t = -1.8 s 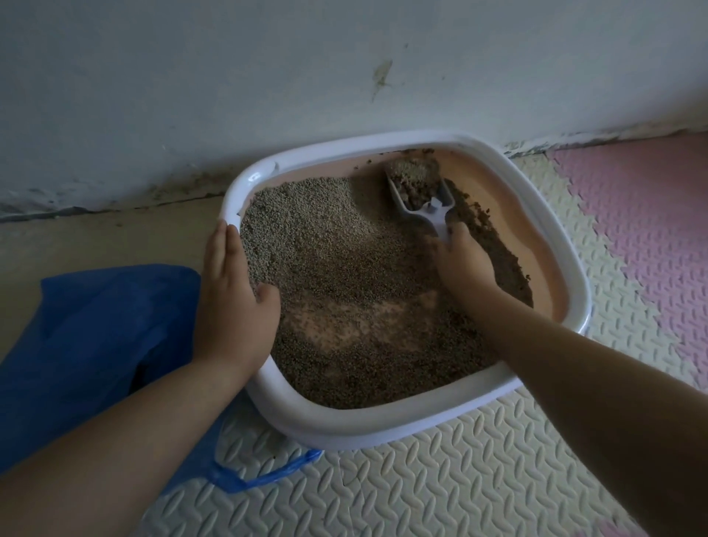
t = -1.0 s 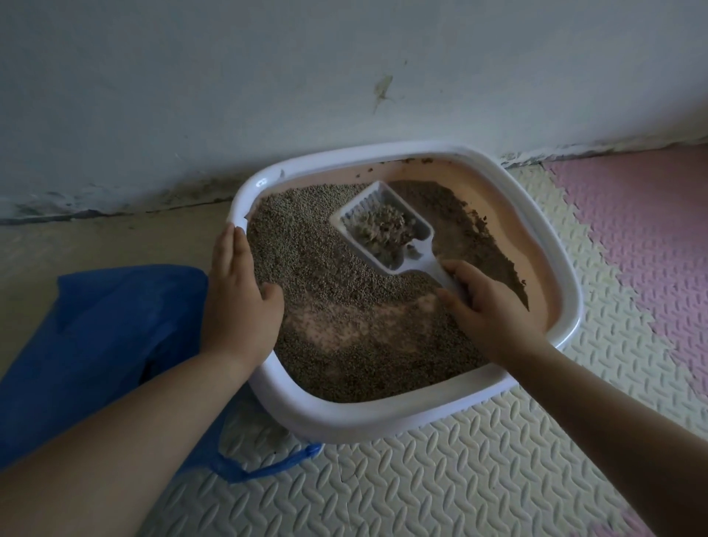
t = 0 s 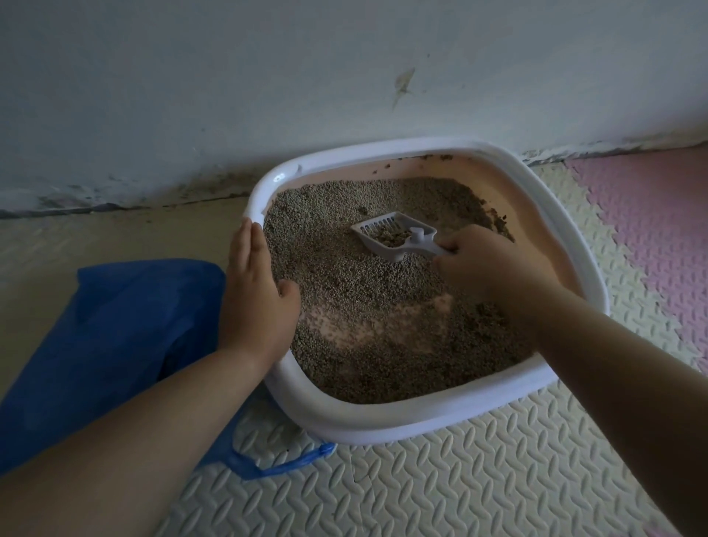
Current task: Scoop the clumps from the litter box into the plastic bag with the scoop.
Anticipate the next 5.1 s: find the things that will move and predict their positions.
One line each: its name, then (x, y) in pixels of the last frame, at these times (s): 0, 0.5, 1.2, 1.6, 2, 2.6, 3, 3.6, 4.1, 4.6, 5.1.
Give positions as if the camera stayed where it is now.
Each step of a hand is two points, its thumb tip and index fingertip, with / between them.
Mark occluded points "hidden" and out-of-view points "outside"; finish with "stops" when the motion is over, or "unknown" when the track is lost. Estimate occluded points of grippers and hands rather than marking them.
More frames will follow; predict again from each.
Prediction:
grey slotted litter scoop: (405, 238) (377, 214) (423, 230) (412, 240) (404, 257) (390, 276) (380, 282) (257, 335) (163, 355) (143, 335) (160, 357)
blue plastic bag: (133, 345) (133, 345) (133, 345) (133, 345) (133, 345) (133, 345) (133, 345) (143, 383) (101, 407) (113, 402) (123, 396)
left hand: (285, 271)/(254, 217) (284, 272)/(256, 218) (284, 273)/(255, 216) (283, 272)/(254, 216) (284, 273)/(254, 216) (285, 272)/(254, 217) (270, 293)/(245, 225) (88, 354)/(124, 320) (46, 386)/(71, 288) (37, 415)/(60, 293) (60, 432)/(64, 290)
right hand: (439, 256)/(440, 268) (400, 224)/(407, 239) (460, 274)/(451, 246) (455, 287)/(444, 254) (452, 300)/(441, 272) (443, 312)/(426, 279) (438, 326)/(420, 293) (334, 361)/(300, 337) (241, 340)/(203, 328) (225, 318)/(178, 309) (283, 359)/(221, 337)

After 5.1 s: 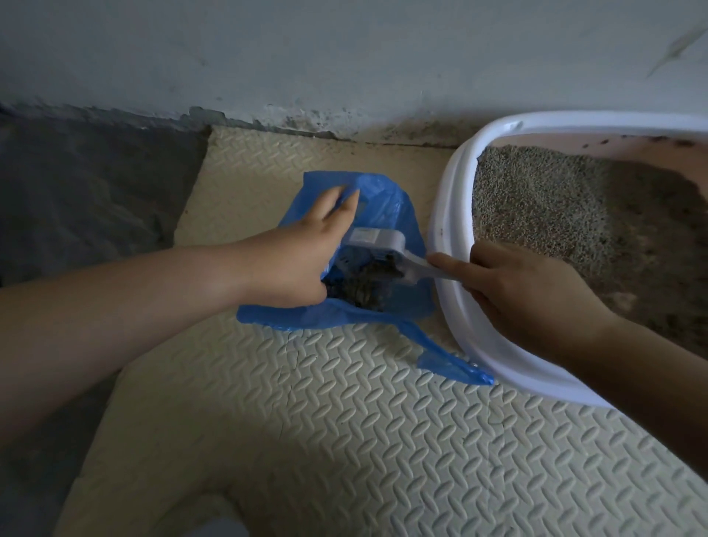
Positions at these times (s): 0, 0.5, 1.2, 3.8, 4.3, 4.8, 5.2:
grey slotted litter scoop: (383, 255) (390, 260) (400, 274) hidden hidden (664, 318) (600, 331)
blue plastic bag: (343, 277) (343, 285) (339, 275) (341, 242) stops
left hand: (319, 282)/(347, 181) (323, 281)/(350, 179) (329, 281)/(354, 176) (559, 291)/(557, 267) (561, 288)/(561, 265) (561, 285)/(563, 263) (560, 265)/(564, 257)
right hand: (480, 289)/(438, 253) (495, 279)/(439, 250) (514, 285)/(456, 259) unknown

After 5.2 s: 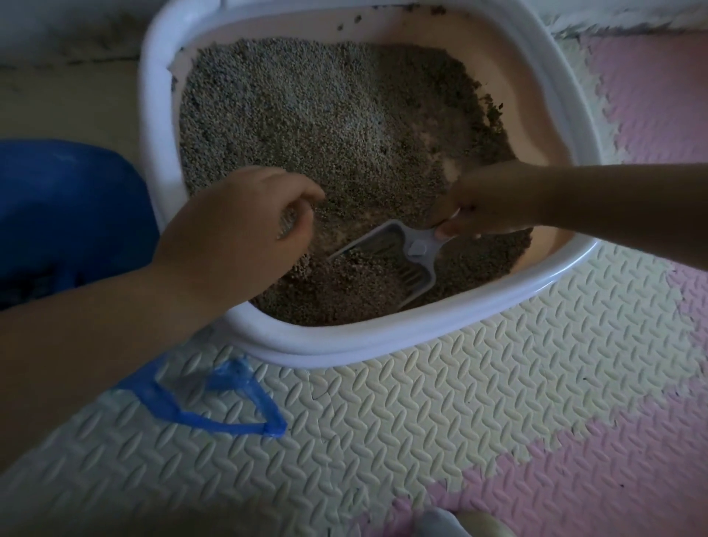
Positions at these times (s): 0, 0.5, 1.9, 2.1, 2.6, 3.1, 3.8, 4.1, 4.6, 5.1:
grey slotted litter scoop: (398, 256) (354, 267) (393, 192) (410, 231) (299, 236) (280, 191) (367, 171) (369, 163) (373, 158) (368, 164)
left hand: (309, 205)/(320, 190) (210, 162)/(146, 82) (203, 169)/(140, 78) (200, 168)/(140, 80) (195, 162)/(138, 77) (193, 158)/(137, 74) (198, 161)/(137, 72) stops
right hand: (434, 233)/(419, 231) (399, 257)/(385, 255) (453, 222)/(438, 199) (453, 221)/(448, 215) (325, 220)/(333, 218) (326, 198)/(318, 190) (419, 208)/(408, 187) (420, 207)/(411, 185) (419, 210)/(412, 181) (418, 210)/(408, 188)

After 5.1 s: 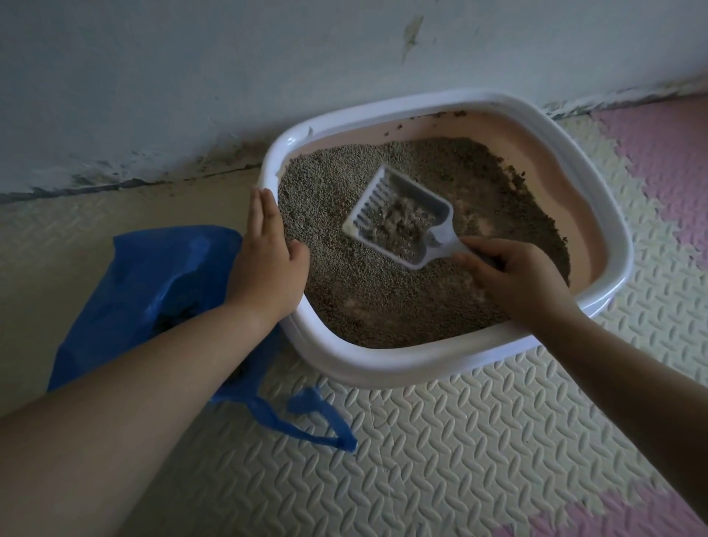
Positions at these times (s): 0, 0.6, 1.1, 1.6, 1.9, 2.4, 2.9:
grey slotted litter scoop: (414, 226) (415, 223) (411, 233) (396, 244) (367, 252) (251, 296) (185, 323)
blue plastic bag: (166, 304) (166, 304) (166, 304) (166, 304) (166, 304) (151, 342) (148, 343)
left hand: (294, 233)/(263, 182) (295, 233)/(263, 182) (295, 233)/(265, 182) (293, 228)/(270, 176) (209, 281)/(214, 228) (130, 268)/(134, 275) (127, 263)/(131, 274)
right hand: (455, 256)/(445, 241) (455, 257)/(447, 239) (453, 258)/(445, 247) (440, 278)/(445, 257) (421, 287)/(419, 265) (331, 308)/(315, 292) (247, 305)/(225, 301)

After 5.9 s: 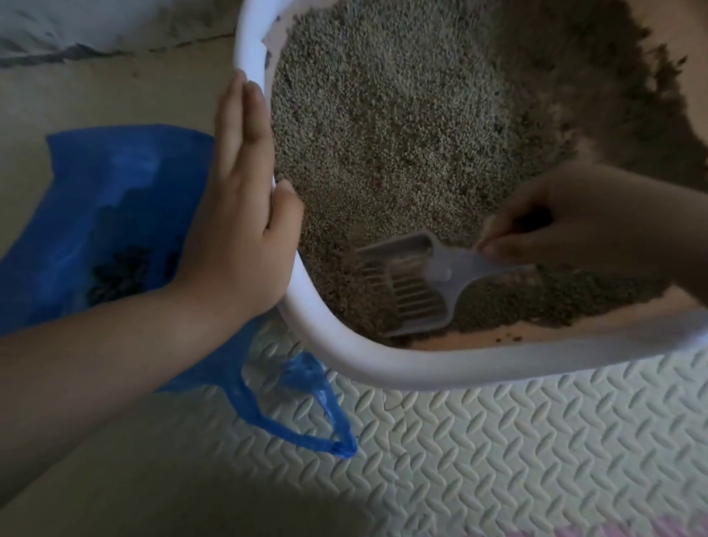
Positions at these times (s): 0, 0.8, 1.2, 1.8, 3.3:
grey slotted litter scoop: hidden (397, 216) (493, 174) (501, 192) (628, 100)

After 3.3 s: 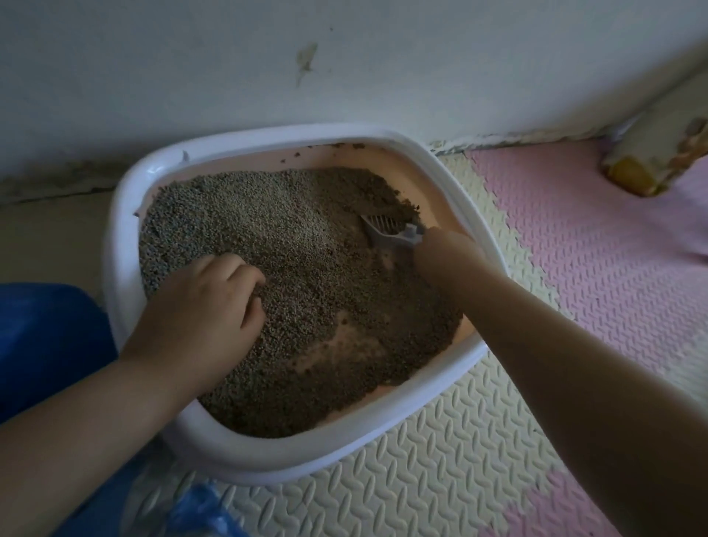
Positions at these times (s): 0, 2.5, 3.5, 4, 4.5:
grey slotted litter scoop: (396, 233) (366, 205) (389, 235) (387, 270) (337, 331)
left hand: (256, 294)/(257, 284) (205, 251)/(204, 226) (201, 247)/(201, 227) (193, 236)/(201, 221) (174, 223)/(183, 197)
right hand: (427, 253)/(427, 255) (378, 224)/(382, 241) (434, 287)/(421, 250) (436, 297)/(417, 274) (379, 327)/(353, 314)

